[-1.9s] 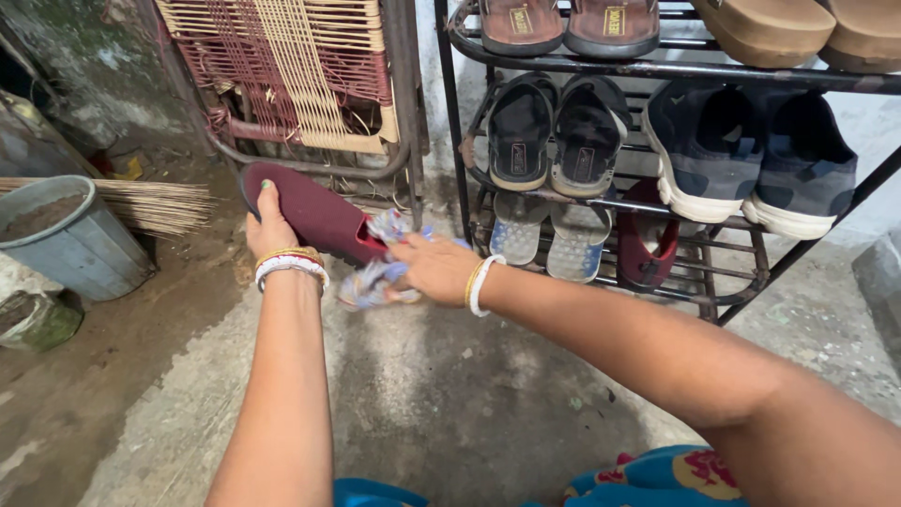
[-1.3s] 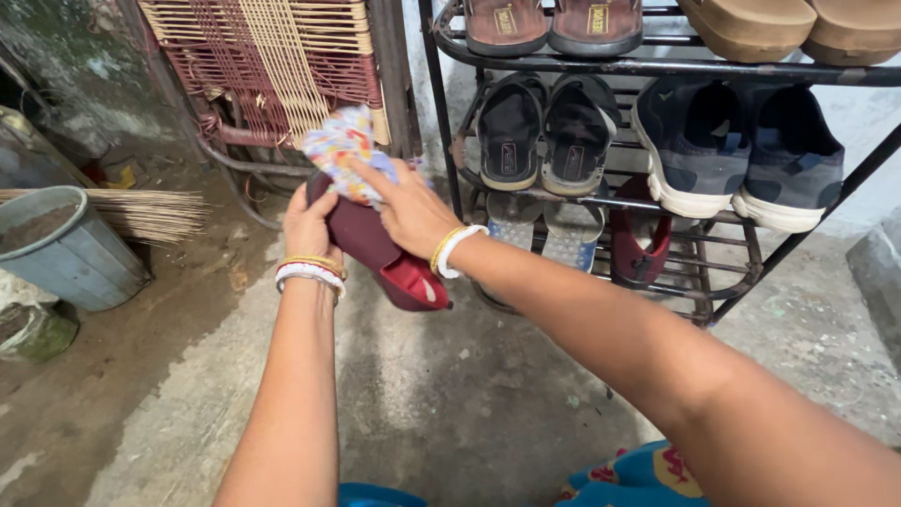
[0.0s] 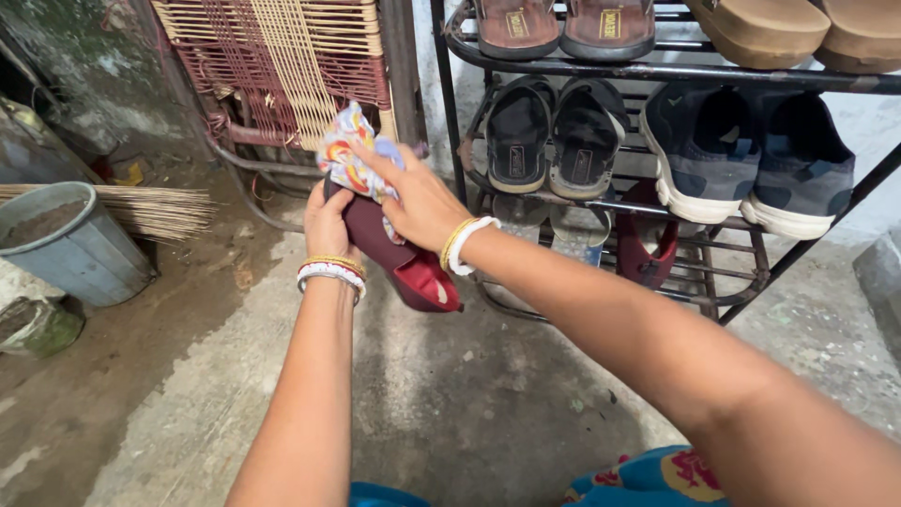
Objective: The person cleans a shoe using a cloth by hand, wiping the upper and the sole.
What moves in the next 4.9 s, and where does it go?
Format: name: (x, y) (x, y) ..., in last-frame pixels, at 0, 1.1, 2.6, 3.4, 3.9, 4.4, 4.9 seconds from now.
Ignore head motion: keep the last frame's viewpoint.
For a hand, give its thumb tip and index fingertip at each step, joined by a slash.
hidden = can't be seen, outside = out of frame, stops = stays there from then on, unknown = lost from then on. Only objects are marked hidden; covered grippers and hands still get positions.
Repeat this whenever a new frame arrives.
maroon slip-on shoe: (386, 245) (356, 234) (390, 241) (363, 226) (390, 244) (380, 229) (379, 225)
multicolored patterned cloth: (355, 155) (440, 265) (403, 202) (385, 203) (349, 172) (439, 204) (431, 216)
left hand: (349, 188)/(345, 170) (301, 190)/(298, 180) (344, 167)/(345, 175) (326, 200)/(318, 188) (371, 212)/(356, 185) (349, 201)/(333, 180) (342, 202)/(328, 180)
right hand: (394, 199)/(355, 145) (463, 260)/(456, 250) (389, 217)/(397, 186) (425, 238)/(396, 201) (400, 204)/(358, 164) (457, 208)/(441, 183) (459, 247)/(437, 211)

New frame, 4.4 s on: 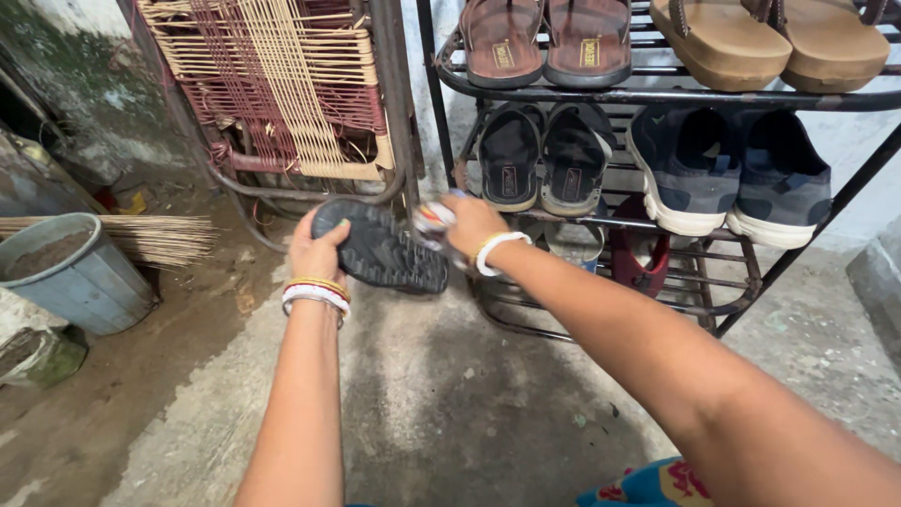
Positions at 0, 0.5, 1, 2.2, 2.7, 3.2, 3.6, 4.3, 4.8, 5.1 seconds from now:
maroon slip-on shoe: (377, 248) (376, 244) (367, 250) (381, 249) (386, 243) (396, 263) (376, 247) (358, 255) (379, 250) (388, 260)
multicolored patterned cloth: (434, 223) (426, 234) (345, 213) (427, 208) (432, 237) (425, 234) (392, 220) (322, 190) (424, 211) (349, 197)
left hand: (346, 223)/(330, 202) (339, 223)/(326, 202) (328, 225)/(316, 210) (345, 220)/(326, 204) (352, 214)/(340, 194) (375, 227)/(372, 205) (370, 197)/(312, 223) (336, 218)/(333, 208) (323, 209)/(322, 204) (347, 209)/(344, 196)
right hand: (451, 225)/(435, 202) (455, 263)/(432, 228) (376, 261)/(348, 222) (442, 225)/(428, 195) (445, 251)/(428, 229) (406, 254)/(400, 208) (387, 256)/(393, 211) (373, 243)/(327, 194) (437, 218)/(418, 200) (398, 228)/(346, 181)

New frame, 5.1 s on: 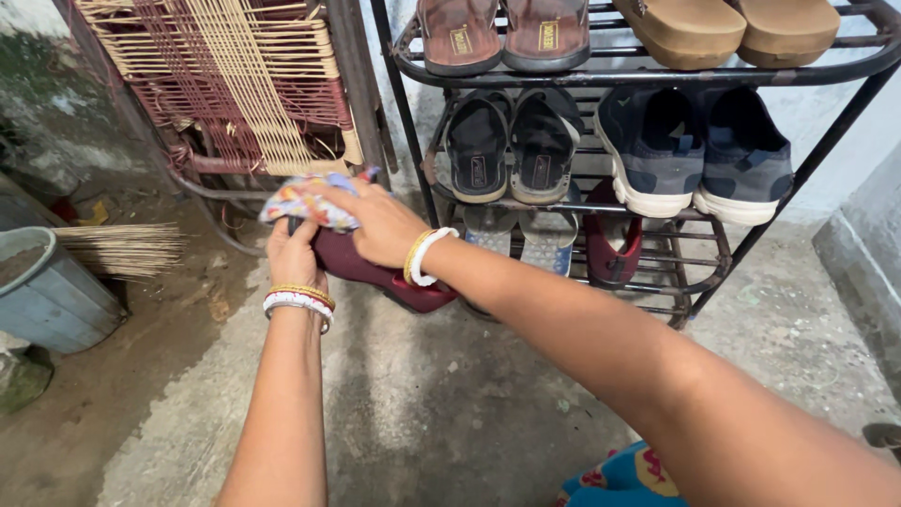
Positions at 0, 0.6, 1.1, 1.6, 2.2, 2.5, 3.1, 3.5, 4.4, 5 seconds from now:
maroon slip-on shoe: (360, 262) (340, 253) (313, 247) (326, 242) (297, 214) (291, 244) (319, 245) (361, 253) (361, 253) (368, 257)
multicolored patterned cloth: (313, 200) (334, 189) (388, 236) (396, 273) (379, 253) (366, 186) (377, 211) (348, 228) (338, 204) (334, 202)
left hand: (314, 213)/(311, 199) (277, 218)/(274, 209) (239, 229)/(238, 221) (257, 219)/(258, 210) (275, 203)/(274, 205) (254, 223)/(258, 229) (281, 224)/(285, 229) (319, 223)/(327, 226) (330, 228)/(337, 225) (335, 222)/(339, 220)
right hand: (366, 229)/(308, 185) (370, 213)/(334, 169) (401, 269)/(401, 266) (355, 241)/(363, 237) (351, 240)/(342, 233) (397, 197)/(367, 172) (406, 186)/(386, 179) (348, 242)/(348, 176) (346, 244)/(325, 200) (328, 222)/(311, 178)

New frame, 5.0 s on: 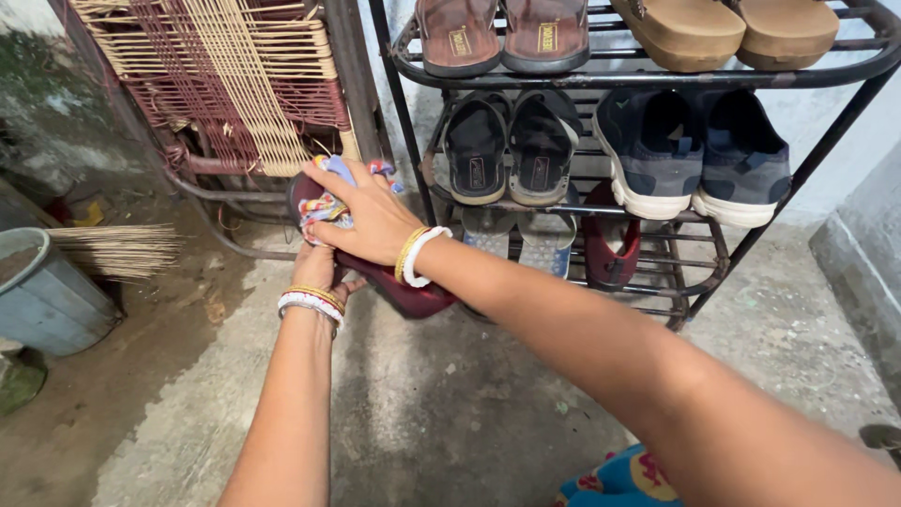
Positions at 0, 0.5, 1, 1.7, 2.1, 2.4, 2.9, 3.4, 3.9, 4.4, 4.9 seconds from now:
maroon slip-on shoe: (366, 256) (347, 236) (324, 224) (316, 226) (355, 238) (327, 227) (304, 231) (359, 260) (344, 244) (357, 255) (345, 255)
multicolored patterned cloth: (332, 200) (378, 177) (409, 246) (401, 234) (341, 177) (409, 233) (336, 252) (327, 186) (372, 191) (352, 204) (327, 171)
left hand: (333, 220)/(337, 218) (321, 219)/(315, 213) (295, 213)/(286, 203) (287, 216)/(276, 205) (331, 216)/(326, 200) (295, 216)/(286, 202) (282, 209)/(282, 200) (327, 225)/(326, 213) (299, 222)/(306, 205) (311, 185)/(302, 198) (307, 216)/(305, 207)
right hand: (326, 220)/(309, 176) (387, 185)/(379, 124) (402, 244)/(397, 227) (399, 233)/(396, 212) (361, 194)/(339, 146) (404, 226)/(408, 219) (356, 277)/(321, 251) (349, 207)/(310, 162) (378, 197)/(371, 156) (345, 222)/(355, 178) (327, 195)/(326, 152)

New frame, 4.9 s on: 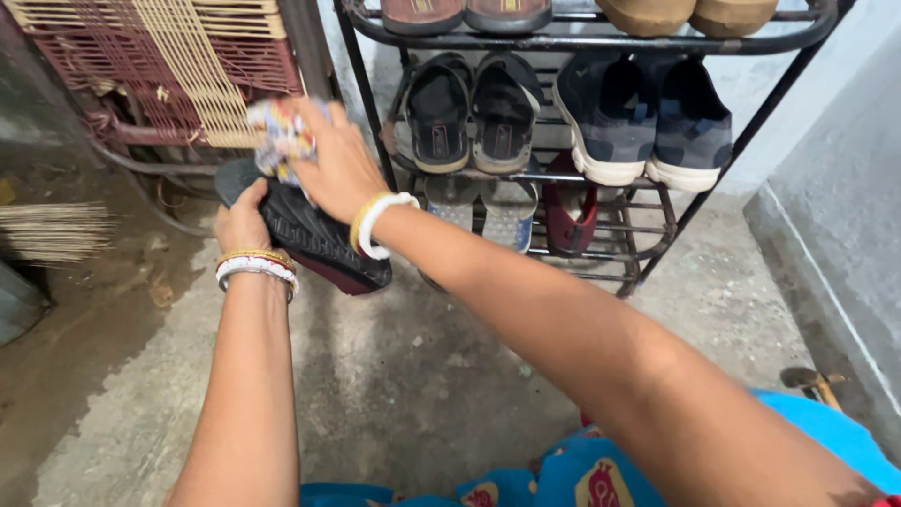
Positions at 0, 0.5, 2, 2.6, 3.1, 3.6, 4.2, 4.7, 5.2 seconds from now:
maroon slip-on shoe: (304, 228) (303, 222) (319, 248) (315, 241) (315, 223) (325, 246) (304, 224) (315, 226) (301, 223)
multicolored patterned cloth: (282, 135) (347, 187) (299, 158) (303, 145) (377, 190) (340, 197) (317, 161) (376, 177) (377, 239)
left hand: (259, 187)/(256, 178) (262, 184)/(254, 169) (303, 194)/(291, 173) (301, 193)/(288, 170) (289, 185)/(277, 169) (312, 188)/(246, 187) (256, 194)/(253, 187) (263, 191)/(260, 177) (234, 189)/(227, 167)
right hand: (283, 161)/(280, 114) (358, 194)/(359, 161) (312, 186)/(293, 134) (315, 180)/(306, 125) (380, 191)/(380, 167) (323, 229)/(337, 190) (310, 199)/(324, 137) (371, 195)/(377, 152) (370, 230)/(371, 214)

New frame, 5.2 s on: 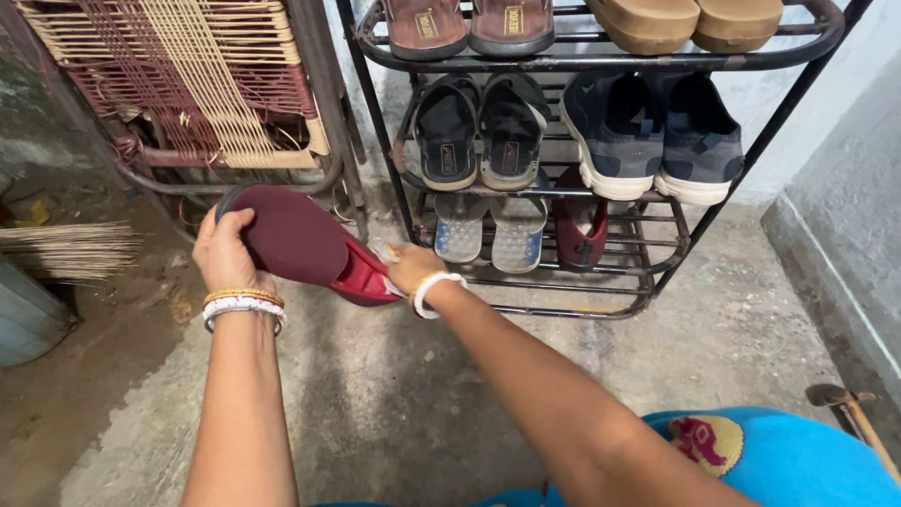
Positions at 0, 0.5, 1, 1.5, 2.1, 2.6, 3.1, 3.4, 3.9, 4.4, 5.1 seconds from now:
maroon slip-on shoe: (310, 245) (314, 244) (301, 258) (322, 251) (283, 256) (304, 258) (320, 250) (315, 257) (315, 246) (316, 251) (324, 254)
multicolored patterned cloth: (386, 259) (334, 208) (291, 196) (355, 196) (330, 265) (329, 197) (374, 211) (284, 176) (353, 188) (414, 240) (407, 235)
left hand: (246, 214)/(240, 193) (266, 211)/(262, 193) (282, 212)/(286, 197) (272, 215)/(269, 200) (206, 236)/(206, 227) (250, 220)/(245, 208) (259, 209)/(257, 193) (258, 209)/(257, 189) (254, 212)/(250, 193) (255, 220)/(249, 202) (263, 222)/(260, 197)
right hand: (378, 250)/(379, 234) (339, 233)/(329, 191) (298, 226)/(289, 171) (358, 220)/(361, 184) (339, 298)/(305, 286) (333, 227)/(328, 179) (374, 225)/(374, 197) (283, 214)/(272, 174) (346, 202)/(348, 173) (400, 258)/(388, 243) (399, 242)/(400, 229)

